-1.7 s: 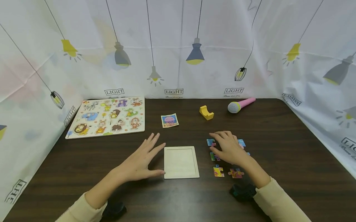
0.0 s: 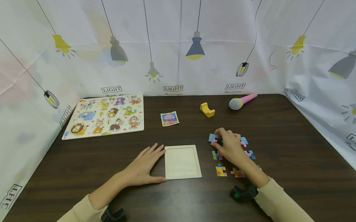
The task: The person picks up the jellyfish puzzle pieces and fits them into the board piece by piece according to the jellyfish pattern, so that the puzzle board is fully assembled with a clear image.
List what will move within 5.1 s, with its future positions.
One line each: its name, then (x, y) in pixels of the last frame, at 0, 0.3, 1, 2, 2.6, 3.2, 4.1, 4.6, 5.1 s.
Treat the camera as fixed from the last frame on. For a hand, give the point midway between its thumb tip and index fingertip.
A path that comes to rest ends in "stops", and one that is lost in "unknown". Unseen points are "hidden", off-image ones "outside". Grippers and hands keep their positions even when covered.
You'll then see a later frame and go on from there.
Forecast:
blue corner puzzle piece with pink lower-right patch: (213, 138) (211, 139) (200, 146) (174, 148) (172, 150) stops
right hand: (218, 138) (218, 137) (208, 143) (183, 145) (181, 146) (178, 151) (176, 152) stops

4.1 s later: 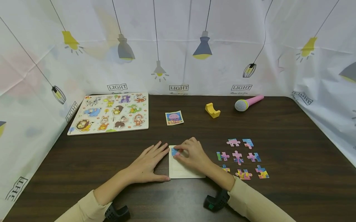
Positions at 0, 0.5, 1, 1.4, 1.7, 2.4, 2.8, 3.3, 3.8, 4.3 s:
right hand: (180, 151) (179, 154) (180, 154) (180, 156) (185, 155) (212, 146) (229, 139) (237, 138) (238, 142) (238, 142)

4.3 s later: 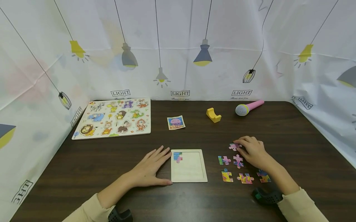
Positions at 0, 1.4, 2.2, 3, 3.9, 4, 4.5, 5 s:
pink jellyfish head puzzle piece: (235, 147) (235, 145) (234, 143) (218, 144) (190, 152) (188, 152) (186, 153) (186, 155)
right hand: (240, 145) (241, 145) (240, 143) (224, 143) (198, 148) (196, 148) (195, 150) (194, 152)

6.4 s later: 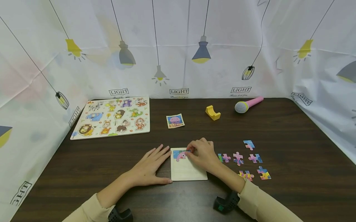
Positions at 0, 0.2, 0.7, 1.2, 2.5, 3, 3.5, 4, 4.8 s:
right hand: (192, 151) (192, 151) (194, 152) (193, 153) (220, 141) (240, 140) (253, 140) (254, 142) (254, 143)

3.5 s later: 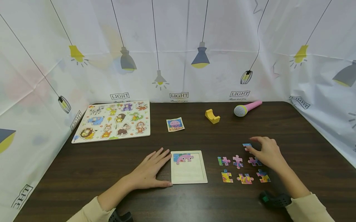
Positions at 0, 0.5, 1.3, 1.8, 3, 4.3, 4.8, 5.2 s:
blue corner puzzle piece with pink lower-left patch: (248, 147) (248, 147) (248, 147) (245, 146) (222, 144) (197, 153) (195, 155) (195, 156)
right hand: (252, 142) (253, 144) (253, 145) (252, 143) (228, 139) (202, 148) (200, 152) (199, 153)

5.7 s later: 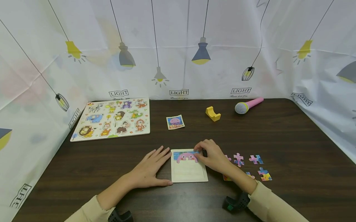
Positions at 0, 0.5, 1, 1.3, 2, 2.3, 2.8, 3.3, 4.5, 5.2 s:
green, blue and pink edge puzzle piece: (226, 158) (226, 158) (226, 158) (226, 158) (226, 158) (226, 158) (226, 158) (225, 159) (224, 159) (213, 155)
right hand: (200, 153) (198, 154) (198, 155) (199, 156) (218, 155) (228, 154) (230, 157) (230, 159) (230, 155) (221, 151)

